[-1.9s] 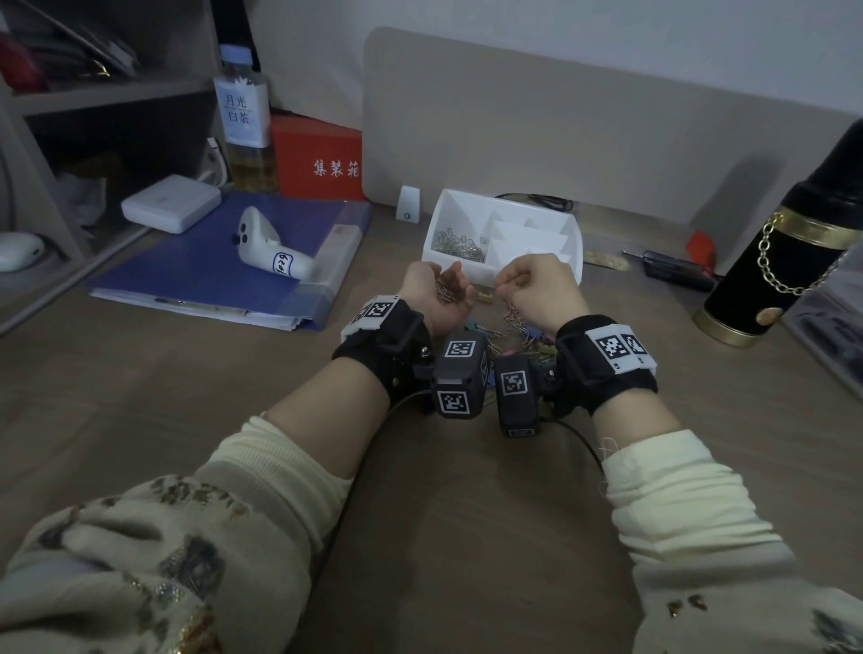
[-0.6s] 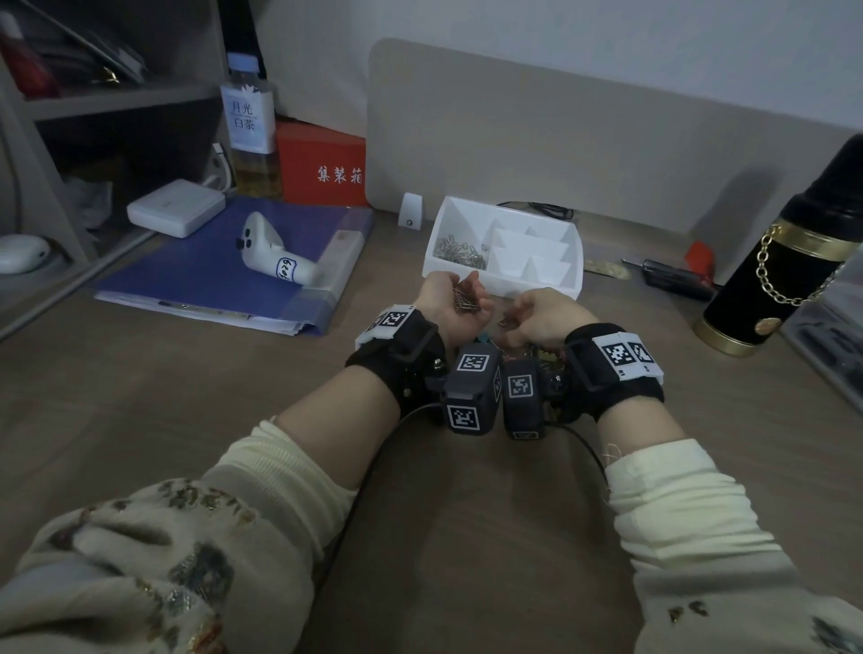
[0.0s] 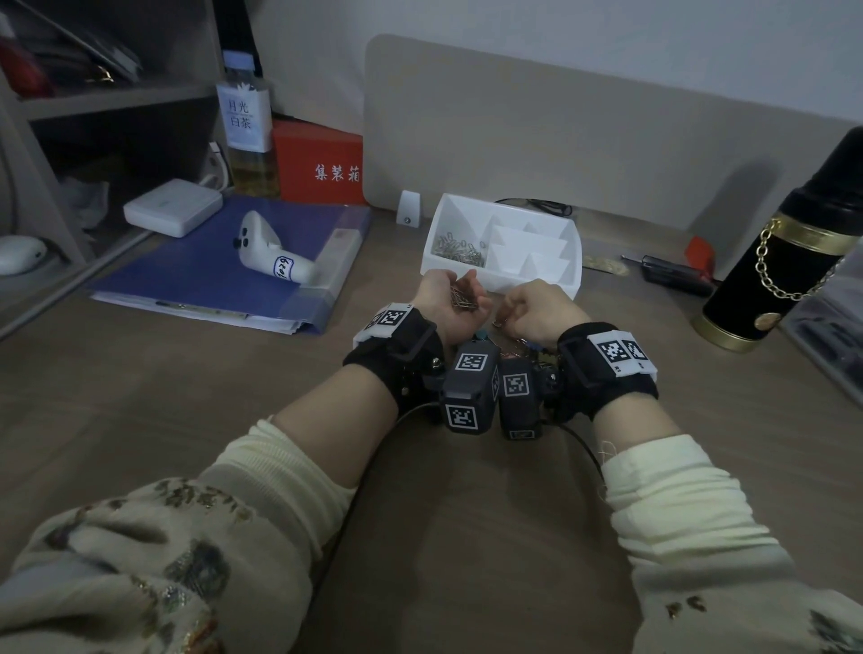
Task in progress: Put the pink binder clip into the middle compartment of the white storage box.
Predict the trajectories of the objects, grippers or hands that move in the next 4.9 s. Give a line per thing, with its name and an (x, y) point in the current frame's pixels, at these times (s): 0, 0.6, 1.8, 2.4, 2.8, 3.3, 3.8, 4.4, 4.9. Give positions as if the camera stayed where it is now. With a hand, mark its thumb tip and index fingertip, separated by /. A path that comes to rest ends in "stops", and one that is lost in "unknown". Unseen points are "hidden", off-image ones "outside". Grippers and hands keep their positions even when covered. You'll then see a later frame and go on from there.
bunch of silver paper clips: (462, 295) (466, 300) (463, 294) (460, 294) (461, 292) (461, 292) (479, 304) (475, 300) (467, 299)
silver paper clip: (500, 324) (482, 277) hidden hidden hidden hidden hidden hidden hidden
left hand: (462, 280)/(478, 274) (458, 283)/(481, 282) (472, 278)/(468, 278) (470, 283)/(466, 283) (470, 282)/(467, 281) (469, 282)/(470, 280) (482, 283)/(503, 288) (491, 284)/(491, 279) (474, 285)/(483, 279)
right hand: (513, 327)/(496, 323) (497, 274)/(488, 266) (543, 291)/(520, 283) (538, 317)/(519, 320) (512, 340)/(509, 331) (518, 328)/(513, 336) (503, 261)/(499, 262) (494, 260)/(482, 265) (523, 349)/(516, 339)

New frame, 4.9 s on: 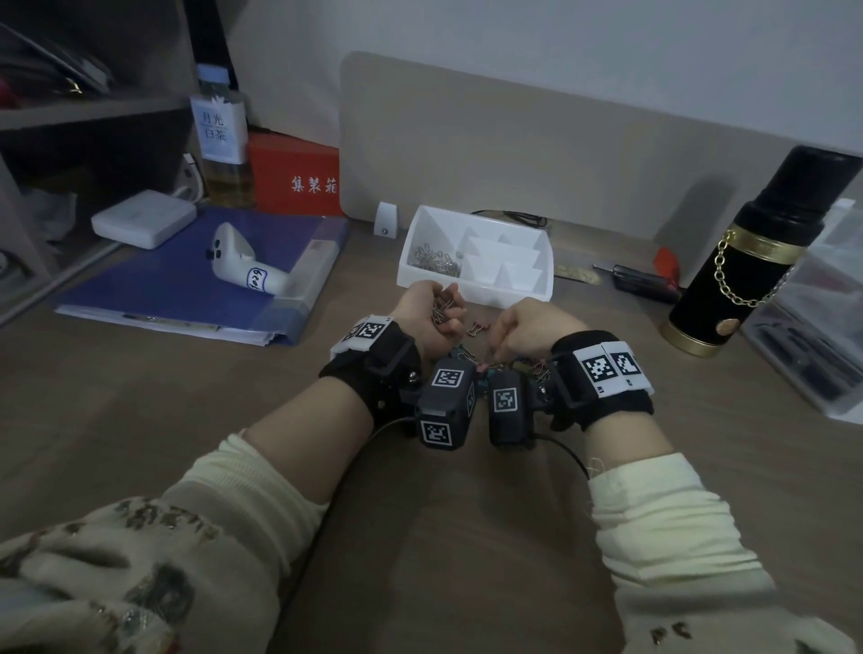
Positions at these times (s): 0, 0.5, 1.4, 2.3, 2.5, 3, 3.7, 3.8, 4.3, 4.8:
bunch of silver paper clips: (441, 309) (442, 306) (441, 305) (440, 307) (443, 310) (456, 315) stops
left hand: (448, 295)/(455, 289) (448, 293)/(457, 288) (448, 293)/(458, 288) (446, 295)/(457, 290) (447, 298)/(458, 293) (464, 297)/(476, 291) (467, 292)/(460, 295) stops
right hand: (497, 357)/(490, 348) (507, 327)/(492, 334) (492, 362)/(482, 355) (495, 354)/(492, 356) (495, 328)/(486, 327) (470, 283)/(464, 285) (540, 353)/(525, 342) (532, 353)/(528, 347) (537, 350)/(526, 340) (522, 352)/(536, 357)

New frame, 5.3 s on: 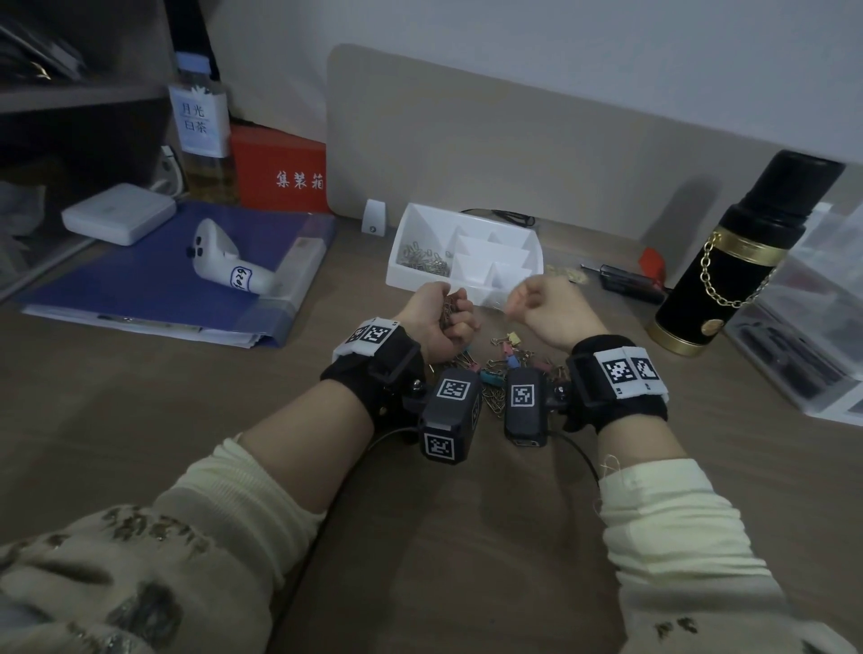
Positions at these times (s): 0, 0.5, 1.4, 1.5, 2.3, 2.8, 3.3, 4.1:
bunch of silver paper clips: (449, 309) (458, 317) (450, 309) (449, 310) (450, 311) (466, 322) (470, 318) (463, 320)
pink binder clip: hidden hidden hidden hidden hidden hidden (552, 365) (534, 355)
silver paper clip: (510, 310) (473, 295) hidden hidden hidden hidden hidden hidden
left hand: (452, 292)/(461, 297) (471, 297)/(479, 299) (464, 303)/(456, 298) (463, 303)/(457, 298) (459, 300)/(461, 300) (480, 304)/(486, 301) (488, 308)/(483, 306) (472, 304)/(469, 314)
right hand: (513, 313)/(507, 313) (484, 288)/(480, 288) (515, 328)/(503, 323) (531, 342)/(517, 331) (519, 349)/(524, 343) (462, 294)/(468, 289) (495, 293)/(490, 289) (526, 355)/(544, 368)

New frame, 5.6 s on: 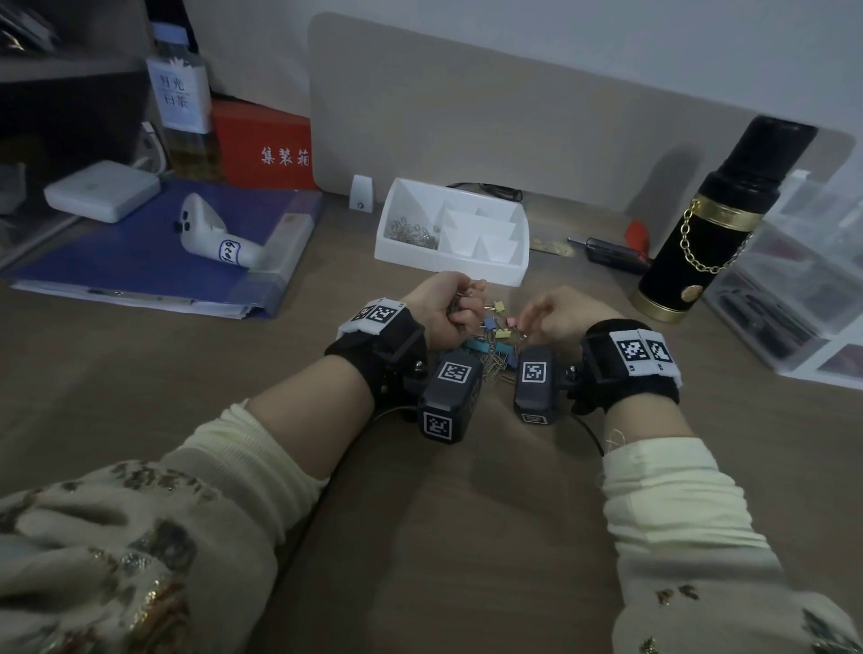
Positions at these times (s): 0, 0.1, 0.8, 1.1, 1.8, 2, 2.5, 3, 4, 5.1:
left hand: (476, 291)/(478, 287) (475, 292)/(477, 288) (471, 289)/(478, 284) (471, 290)/(478, 284) (470, 287)/(478, 282) (470, 287)/(476, 282) (468, 285)/(476, 281) (469, 286)/(477, 281) (473, 287)/(488, 287) (463, 283)/(457, 279)
right hand: (533, 344)/(520, 335) (532, 340)/(524, 333) (540, 345)/(541, 336) (538, 345)/(537, 340) (518, 325)/(515, 321) (511, 336)/(511, 323) (511, 336)/(506, 320) (513, 332)/(520, 331) (473, 279)/(473, 281) (509, 338)/(526, 329)

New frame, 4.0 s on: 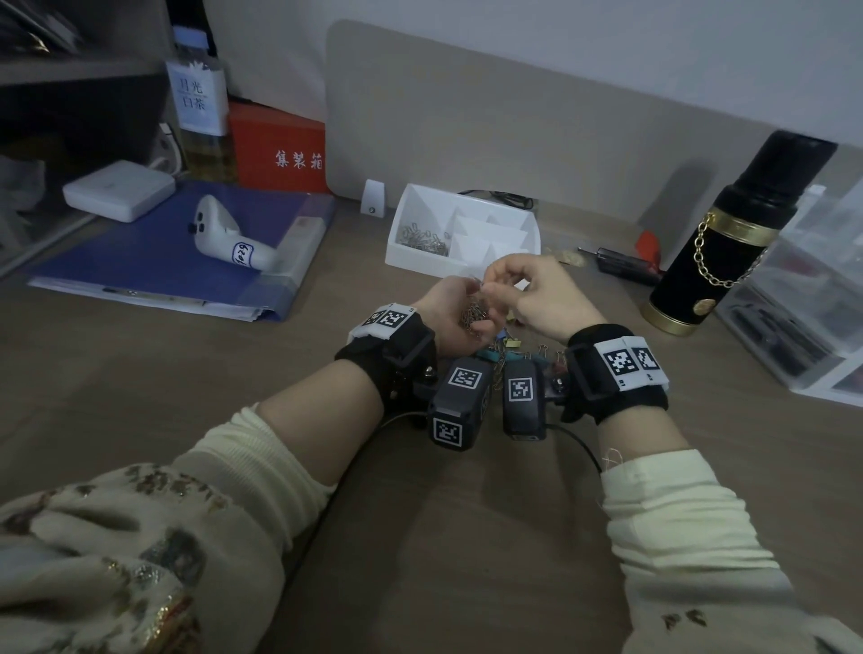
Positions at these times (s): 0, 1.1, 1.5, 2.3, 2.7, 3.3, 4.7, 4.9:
bunch of silver paper clips: (475, 309) (460, 299) (458, 298) (459, 299) (459, 298) (464, 308) (442, 304) (449, 309)
silver paper clip: hidden hidden (534, 335) (529, 309) (528, 304) (470, 286) hidden hidden
left hand: (484, 295)/(499, 295) (473, 291)/(468, 288) (472, 290)/(468, 287) (468, 286)/(473, 286) (468, 284)/(474, 286) (476, 286)/(490, 288) (456, 285)/(450, 289) (467, 280)/(473, 297)
right hand: (484, 288)/(484, 290) (518, 347)/(536, 339) (527, 338)/(549, 334) (542, 298)/(540, 303) (539, 298)/(529, 298) (478, 277)/(478, 269) (530, 320)/(522, 324) (479, 298)/(485, 300)

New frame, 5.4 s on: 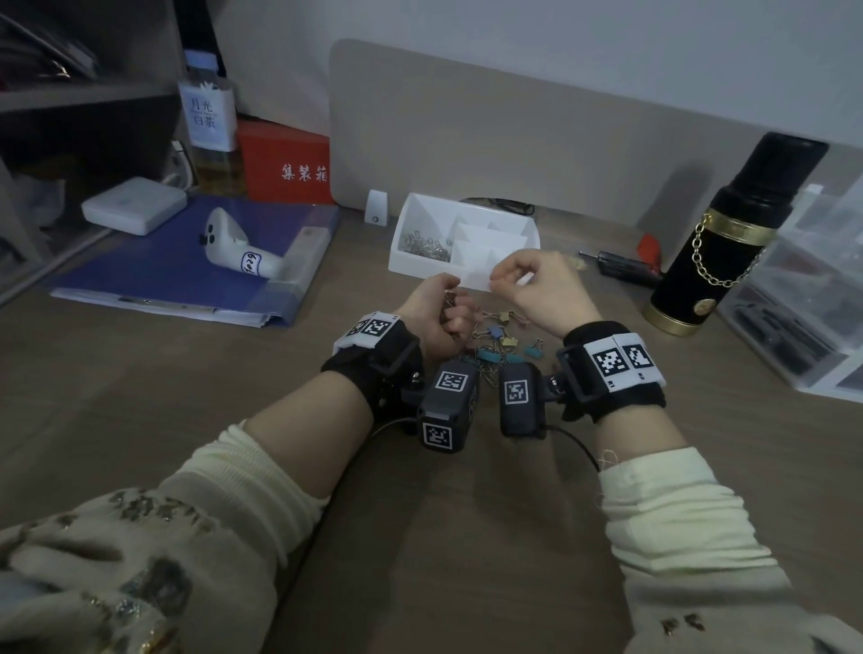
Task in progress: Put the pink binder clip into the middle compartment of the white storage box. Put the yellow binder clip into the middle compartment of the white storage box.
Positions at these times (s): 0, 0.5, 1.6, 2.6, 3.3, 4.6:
silver paper clip: hidden hidden (503, 352) (468, 281) hidden hidden
left hand: (464, 285)/(458, 293) (454, 287)/(443, 295) (454, 292)/(447, 296) (469, 295)/(477, 303) (466, 294)/(461, 291) (430, 190)/(445, 198)
right hand: (493, 283)/(488, 281) (524, 330)/(507, 327) (504, 346)/(501, 347) (479, 269)/(479, 272) (476, 260)/(464, 267) (435, 201)/(430, 222)

